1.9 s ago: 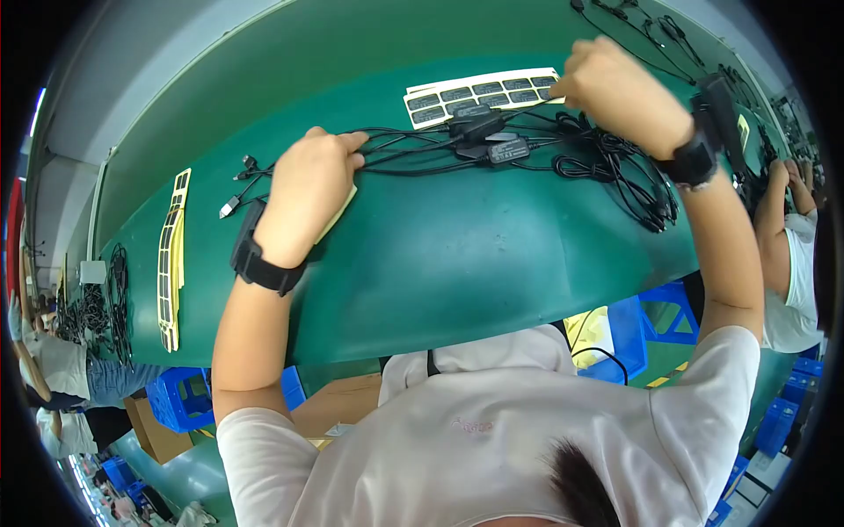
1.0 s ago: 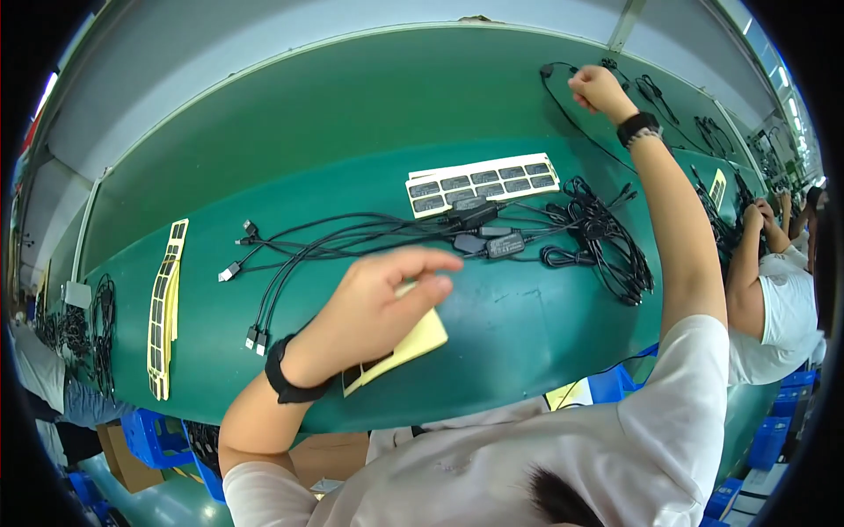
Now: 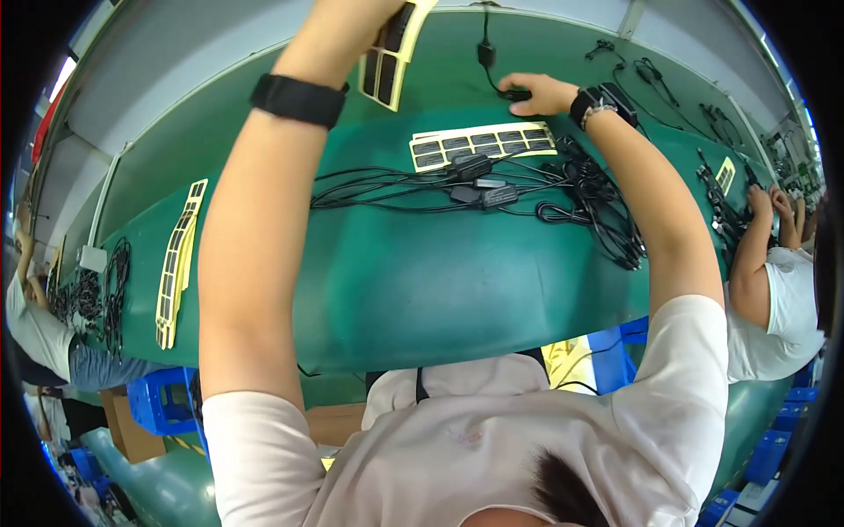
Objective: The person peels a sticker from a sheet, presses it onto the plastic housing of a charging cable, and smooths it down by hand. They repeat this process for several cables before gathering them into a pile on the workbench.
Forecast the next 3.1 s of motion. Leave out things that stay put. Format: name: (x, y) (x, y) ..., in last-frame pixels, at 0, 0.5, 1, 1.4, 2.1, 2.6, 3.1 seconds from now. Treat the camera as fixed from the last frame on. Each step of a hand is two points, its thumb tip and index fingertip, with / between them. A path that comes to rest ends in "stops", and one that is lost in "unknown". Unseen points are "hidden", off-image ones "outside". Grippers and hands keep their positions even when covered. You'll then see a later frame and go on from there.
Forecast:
yellow sticker backing sheet: (392, 50) (247, 321) (307, 322) (444, 254) (424, 230) (441, 255) (391, 267)
black charging cable: (485, 54) (512, 211) (445, 260) (451, 257) (461, 253) stops
black label sticker: hidden hidden hidden hidden (452, 219) (447, 224) (468, 180)
left hand: outside (268, 265)/(273, 267) (335, 267)/(340, 229) (474, 214)/(468, 182) (441, 227)/(435, 212) (443, 222)/(438, 235) (415, 210)/(414, 205)
right hand: (515, 75)/(511, 68) (653, 195)/(640, 181) (532, 242)/(525, 214) (491, 211)/(491, 179) (461, 235)/(454, 216) (458, 229)/(456, 215) (499, 266)/(479, 207)

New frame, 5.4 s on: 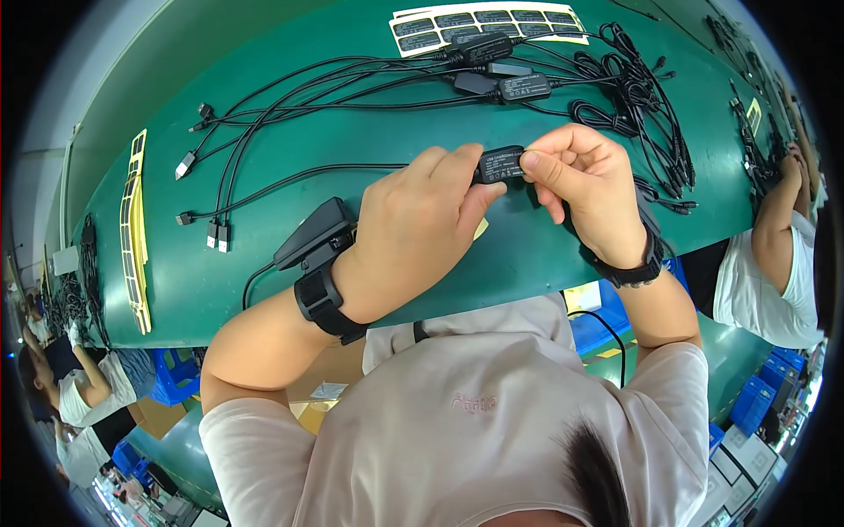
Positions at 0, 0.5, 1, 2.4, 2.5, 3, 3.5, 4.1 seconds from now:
yellow sticker backing sheet: (480, 228) (481, 229) (479, 227) (361, 223) (324, 203) (268, 142) (303, 142) (261, 179)
black charging cable: (498, 163) (499, 166) (497, 162) (523, 122) (544, 83) (499, 82) stops
black label sticker: (501, 165) (501, 167) (498, 163) (529, 122) (552, 82) hidden hidden hidden
left hand: (492, 189)/(474, 154) (491, 192)/(477, 156) (488, 188)/(475, 152) (391, 144)/(384, 116) (347, 126)/(341, 103) (292, 70)/(287, 42) (324, 32)/(336, 21) (270, 88)/(281, 75)
right hand: (528, 157)/(530, 158) (523, 161)/(529, 162) (534, 153)/(536, 151) (691, 129)/(691, 96) (708, 99)/(705, 66) outside outside outside

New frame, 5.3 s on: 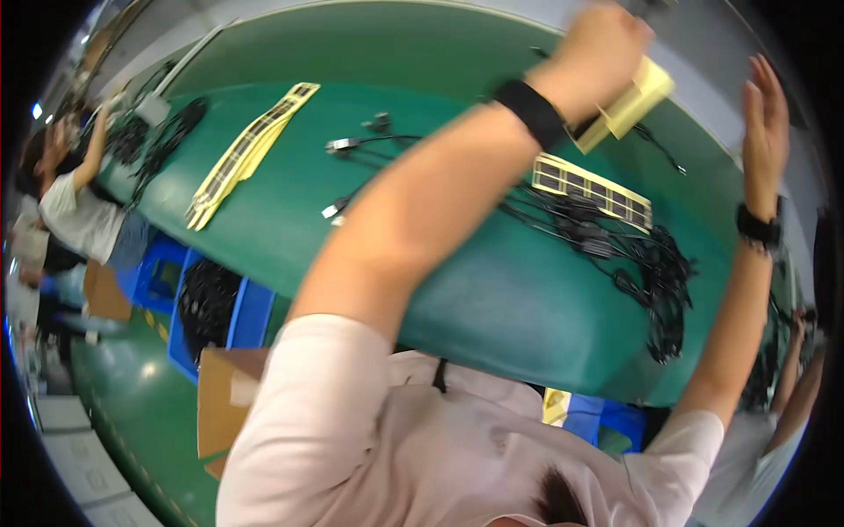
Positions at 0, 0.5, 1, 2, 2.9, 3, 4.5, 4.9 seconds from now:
yellow sticker backing sheet: (626, 103) hidden hidden (545, 266) (530, 278) (527, 280) (523, 311) (506, 236)
black charging cable: hidden (567, 82) (801, 143) hidden hidden hidden hidden (551, 252)
black charging cable: hidden (599, 53) (795, 156) hidden hidden hidden hidden (583, 275)
black label sticker: hidden hidden hidden hidden (553, 262) (552, 261) (510, 247) (715, 210)
right hand: (697, 87)/(706, 58) (559, 85)/(554, 51) (802, 323)/(779, 238) (539, 274)/(554, 221) (549, 272)/(558, 251) (549, 271)/(559, 249) (537, 283)/(530, 266) (608, 283)/(686, 229)

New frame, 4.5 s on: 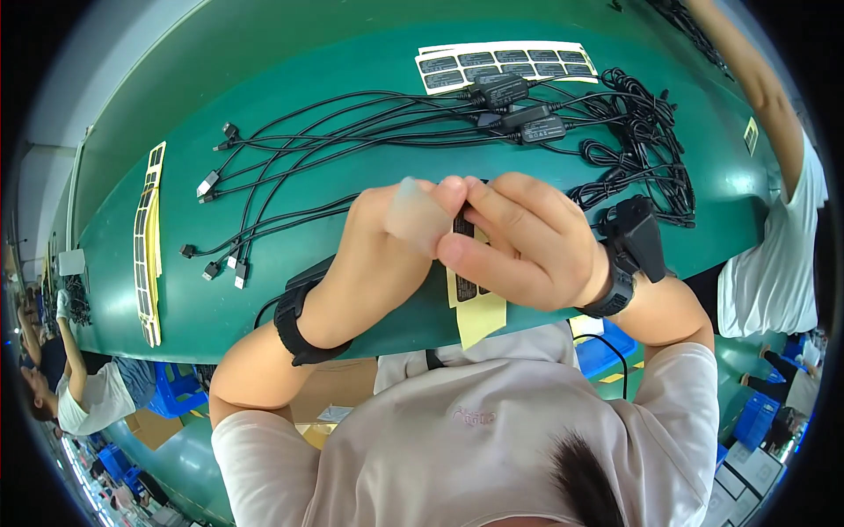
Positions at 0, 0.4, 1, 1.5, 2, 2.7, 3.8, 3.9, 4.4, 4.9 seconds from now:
yellow sticker backing sheet: (472, 277) (398, 205) (396, 273) (446, 255) hidden hidden hidden hidden hidden (449, 278)
black charging cable: hidden (469, 190) (466, 188) (485, 193) (480, 189) (482, 200) (478, 200) stops
black label sticker: (413, 211) (691, 43) (461, 93) (572, 10) (538, 65) (534, 71) (517, 80) (516, 84) (512, 85) (558, 81)
black label sticker: hidden hidden hidden hidden (495, 208) (485, 202) (483, 203) (482, 203) (478, 203) (484, 216)
left hand: (460, 192)/(457, 222) (361, 113)/(386, 150) (425, 220)/(430, 200) (461, 218)/(465, 168) (460, 227)/(450, 180) (466, 232)/(454, 193) unknown
right hand: (475, 229)/(446, 229) (568, 196)/(659, 85) (500, 195)/(486, 93) (507, 174)/(537, 38) (522, 189)/(560, 91) (510, 185)/(552, 91) (503, 186)/(536, 97) (503, 186)/(535, 98) (501, 188)/(533, 100) (521, 193)/(580, 98)

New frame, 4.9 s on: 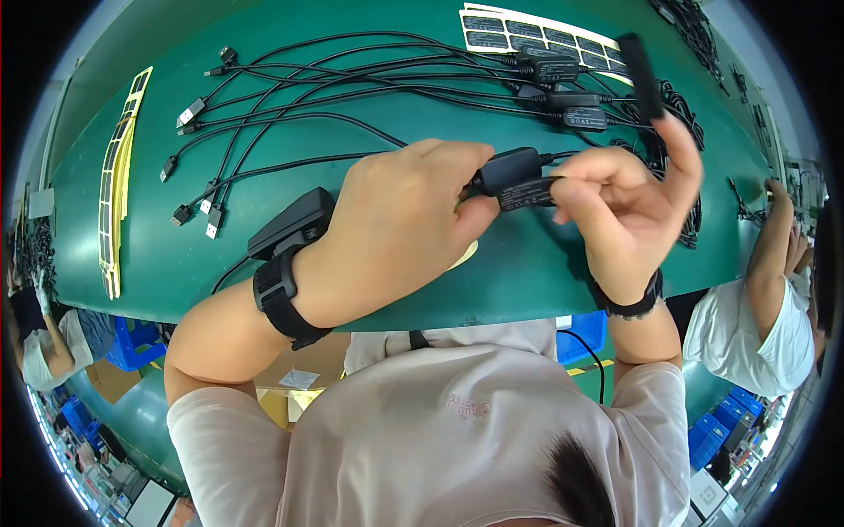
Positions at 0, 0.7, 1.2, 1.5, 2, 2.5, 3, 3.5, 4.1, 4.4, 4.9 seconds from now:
yellow sticker backing sheet: (464, 254) (473, 262) (475, 261) (474, 260) (470, 258) (467, 256) (434, 232) (434, 231) (433, 231) (435, 229) (343, 134)
black charging cable: (509, 169) (514, 180) (514, 180) (511, 181) (508, 181) (503, 179) (491, 148) (490, 147) (488, 148) (490, 145) (578, 40)
black label sticker: (641, 76) (581, 71) (577, 75) (571, 81) (566, 95) (594, 43) (625, 27) (620, 25) (620, 26) (601, 21) outside
black label sticker: (527, 194) (517, 183) (517, 183) (513, 183) (508, 184) (503, 180) (491, 148) (490, 147) (488, 148) (490, 145) (578, 40)
left hand: (485, 202)/(482, 157) (493, 212)/(486, 166) (493, 214)/(487, 167) (494, 213)/(485, 168) (494, 212)/(486, 167) (491, 212)/(486, 157) (478, 177)/(482, 121) (478, 173)/(479, 124) (476, 176)/(475, 125) (476, 173)/(474, 121) (402, 39)/(407, 19)
right hand: (574, 179)/(656, 101) (552, 166)/(596, 88) (550, 167)/(593, 90) (546, 171)/(590, 95) (534, 184)/(583, 118) (543, 162)/(610, 67) (576, 146)/(627, 56) (568, 147)/(620, 56) (566, 148)/(622, 57) (573, 163)/(614, 57) (694, 90)/outside

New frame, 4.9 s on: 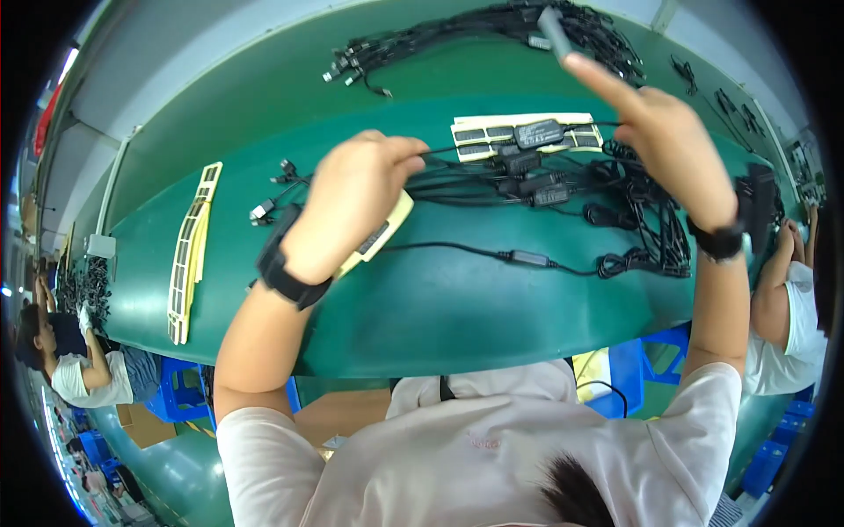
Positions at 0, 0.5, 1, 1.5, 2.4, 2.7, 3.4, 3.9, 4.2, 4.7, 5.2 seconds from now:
yellow sticker backing sheet: (378, 233) (379, 299) (483, 309) (473, 317) hidden hidden hidden hidden hidden hidden hidden
black label sticker: (554, 34) (614, 136) (566, 139) (610, 168) (527, 261) stops
left hand: (411, 164)/(413, 148) (416, 239)/(423, 208) (509, 282)/(528, 236) (516, 282)/(509, 250) (513, 277)/(503, 254) stops
right hand: (636, 139)/(588, 68) (611, 242)/(625, 152) (558, 269)/(563, 175) (560, 247)/(564, 216) (544, 250)/(549, 253) (542, 252)/(549, 253) (539, 255)/(546, 254) (537, 255)/(546, 255) (536, 257)/(545, 254) (530, 260)/(542, 263) (562, 233)/(573, 229)

